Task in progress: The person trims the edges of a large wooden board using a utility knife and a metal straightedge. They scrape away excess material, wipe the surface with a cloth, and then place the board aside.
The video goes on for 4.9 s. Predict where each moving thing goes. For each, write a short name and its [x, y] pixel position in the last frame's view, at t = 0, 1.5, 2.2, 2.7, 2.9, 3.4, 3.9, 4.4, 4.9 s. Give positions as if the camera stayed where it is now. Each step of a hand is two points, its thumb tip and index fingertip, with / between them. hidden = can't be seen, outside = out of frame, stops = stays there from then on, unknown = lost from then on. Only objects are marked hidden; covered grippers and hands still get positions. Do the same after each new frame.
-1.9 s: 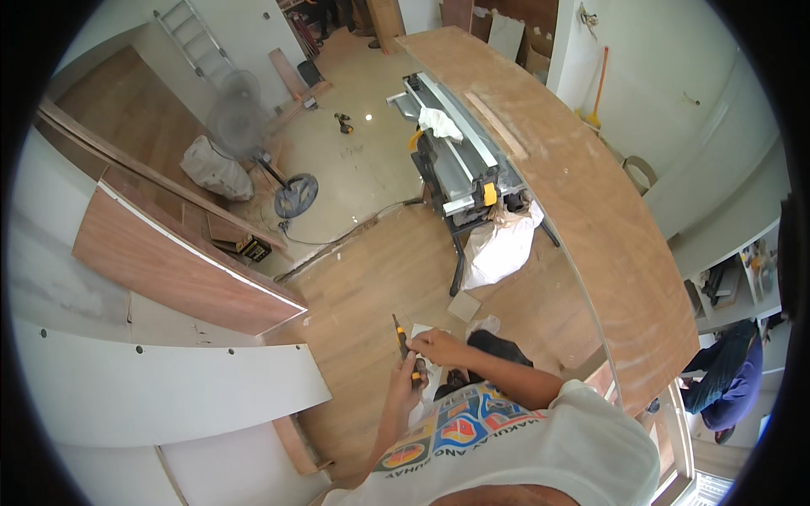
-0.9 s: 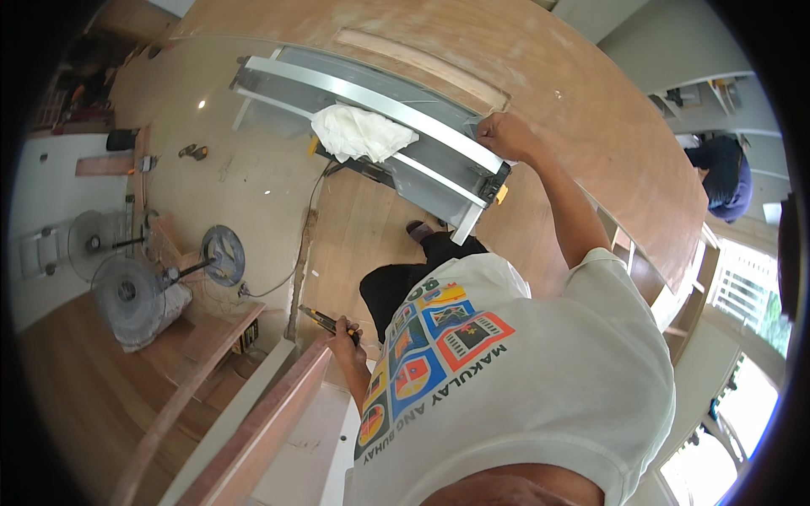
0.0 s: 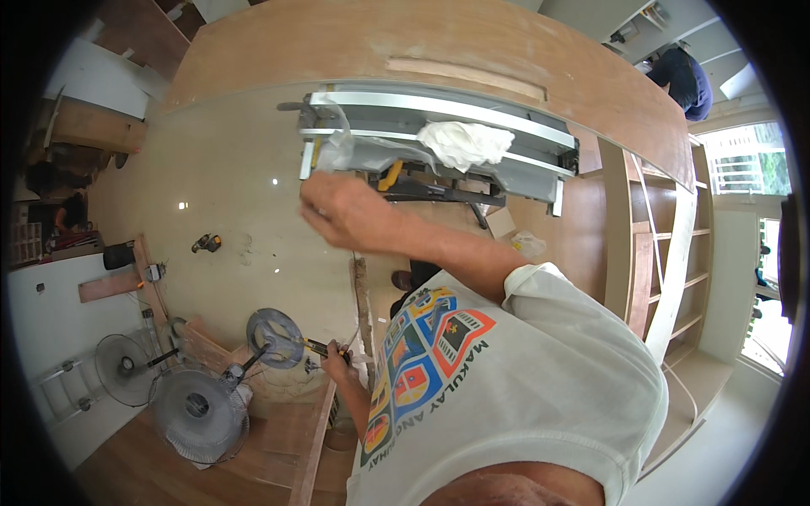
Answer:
yellow and black utility knife: [324, 349] [166, 263] [172, 267] [155, 220] [142, 188] [138, 171] [142, 156] [146, 150] [146, 150]
scrap of clear plastic film: [332, 142] [186, 241] [259, 180] [252, 191] [221, 187] hidden hidden hidden hidden
left hand: [332, 340]/[333, 344] [170, 260]/[173, 255] [178, 260]/[180, 263] [162, 220]/[162, 222] [148, 189]/[147, 190] [143, 177]/[142, 176] [145, 164]/[143, 165] stops
right hand: [312, 210]/[317, 200] [183, 240]/[190, 244] [252, 169]/[263, 169] [250, 197]/[253, 193] [219, 187]/[227, 185] [213, 156]/[220, 156] [177, 123]/[182, 122] [184, 119]/[188, 120] [194, 116]/[201, 116]

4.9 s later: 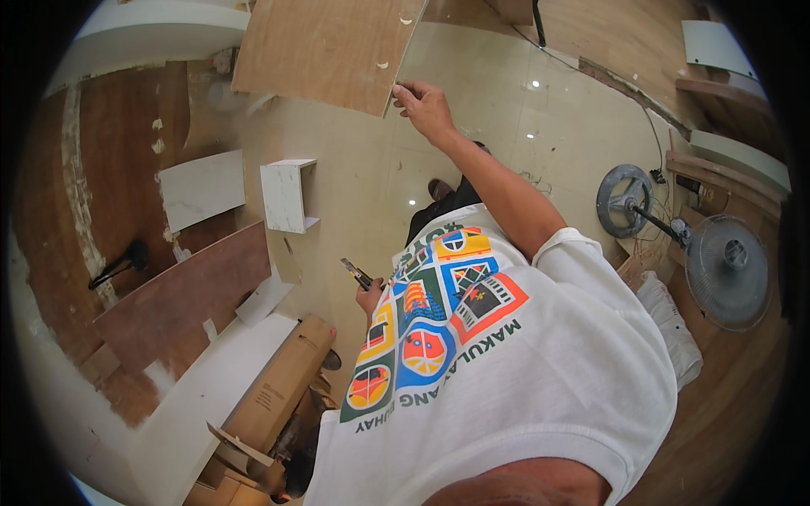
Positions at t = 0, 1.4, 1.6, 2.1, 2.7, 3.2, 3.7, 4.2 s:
yellow and black utility knife: [361, 277] [368, 272] [363, 271] [323, 273] [286, 232] [254, 164] [236, 78] [240, 85]
left hand: [378, 278]/[375, 283] [386, 273]/[384, 278] [378, 274]/[375, 280] [336, 272]/[332, 274] [298, 235]/[294, 238] [263, 174]/[259, 176] [243, 91]/[238, 92] [243, 100]/[240, 99]
right hand: [394, 88]/[394, 88] [419, 63]/[390, 79] [444, 59]/[414, 70] [436, 117]/[436, 111] [467, 117]/[461, 114] [452, 126]/[454, 122] [456, 121]/[458, 115] [449, 113]/[452, 107]

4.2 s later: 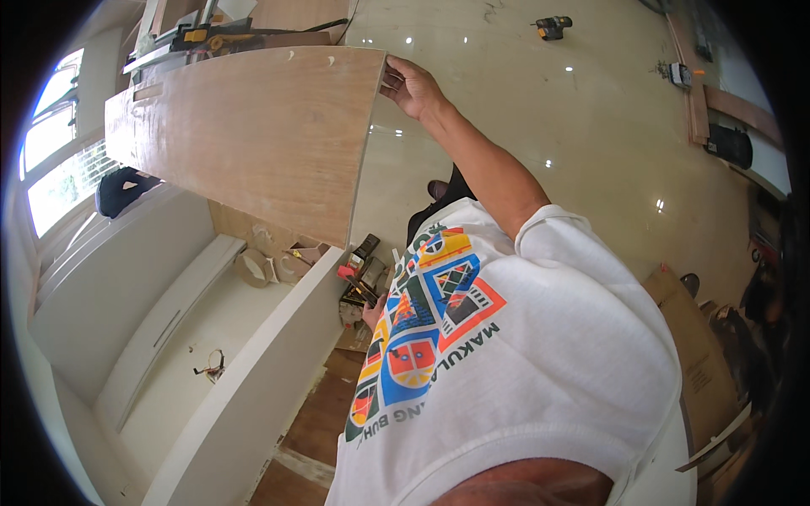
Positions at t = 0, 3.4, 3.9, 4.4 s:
yellow and black utility knife: [367, 295] hidden hidden [383, 254]
right hand: [388, 57]/[384, 58] [388, 61]/[387, 60] [401, 105]/[404, 102] [462, 149]/[464, 146]

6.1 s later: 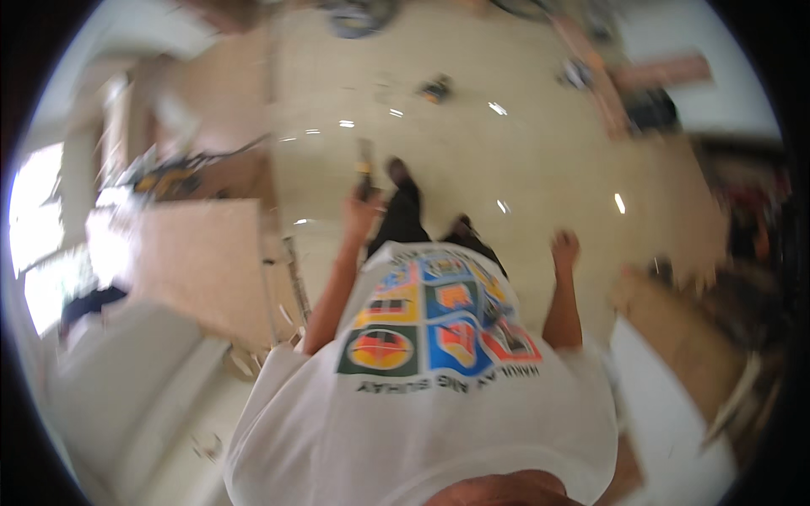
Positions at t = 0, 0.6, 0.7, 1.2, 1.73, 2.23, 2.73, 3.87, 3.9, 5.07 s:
yellow and black utility knife: [366, 177] [279, 98] [264, 99] [156, 164] [125, 211] hidden hidden hidden hidden hidden
left hand: [379, 195]/[377, 192] [296, 103]/[294, 105] [280, 99]/[278, 102] [170, 157]/[169, 163] [128, 207]/[127, 217] [146, 193]/[143, 203] [278, 73]/[275, 80] [506, 72]/[499, 69] [517, 73]/[509, 70] [697, 176]/[695, 173]
right hand: [556, 233]/[558, 235] [497, 144]/[504, 151] [494, 146]/[500, 154] [410, 17]/[412, 18] [368, 44]/[377, 44] [367, 48]/[374, 48] [425, 158]/[431, 164] [553, 219]/[553, 222] [562, 224]/[562, 228] [687, 270]/[682, 272]

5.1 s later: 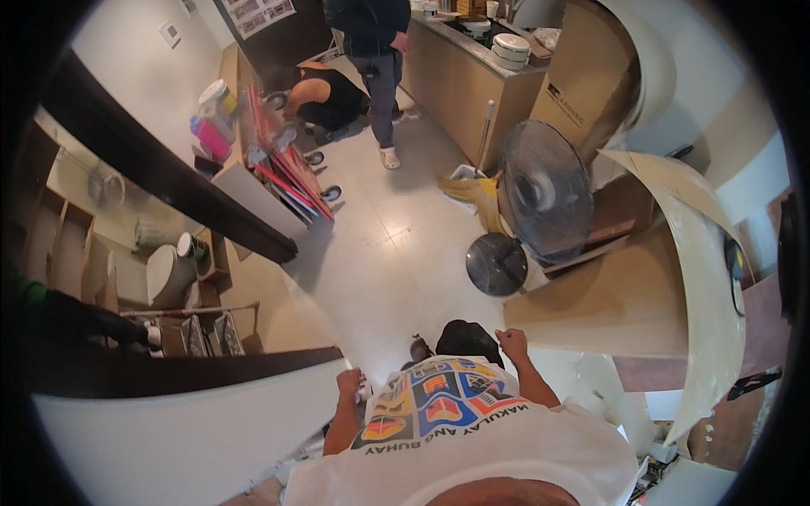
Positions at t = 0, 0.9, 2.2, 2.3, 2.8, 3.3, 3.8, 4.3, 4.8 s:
left hand: [361, 370]/[360, 373] [338, 152]/[342, 158] [334, 37]/[336, 38] [321, 51]/[321, 53] [323, 66]/[323, 70] [334, 29]/[333, 33] [335, 5]/[335, 7] outside outside
right hand: [496, 334]/[500, 337] [366, 129]/[371, 134] [347, 45]/[352, 50] [357, 39]/[363, 44] [368, 38]/[371, 41] [374, 1]/[376, 1] outside outside outside

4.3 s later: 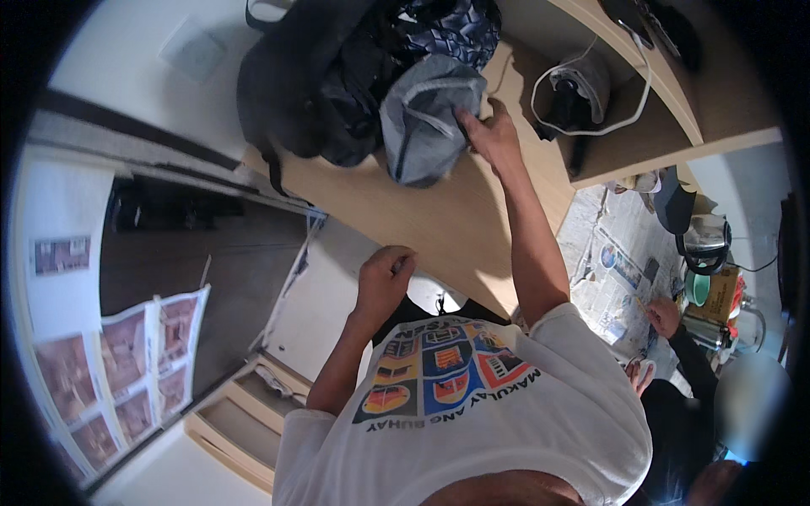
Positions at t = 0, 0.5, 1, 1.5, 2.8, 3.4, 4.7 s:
gray fabric bag: [430, 119] [486, 161] [560, 195] stops
blue hexagon-patterned backpack: [449, 30] [449, 30] [446, 38] [453, 89] [443, 115] [433, 112] [429, 127]
left hand: [411, 258]/[407, 254] [392, 112]/[387, 104] [467, 25]/[441, 22] [396, 43]/[398, 45] [502, 181]/[505, 177] [495, 179]/[500, 174] [371, 170]/[370, 164]
right hand: [467, 113]/[482, 109] [529, 212]/[531, 195] [576, 257]/[575, 250] [460, 207]/[474, 203] [494, 206]/[499, 207] [418, 196]/[429, 189] [393, 184]/[407, 195]

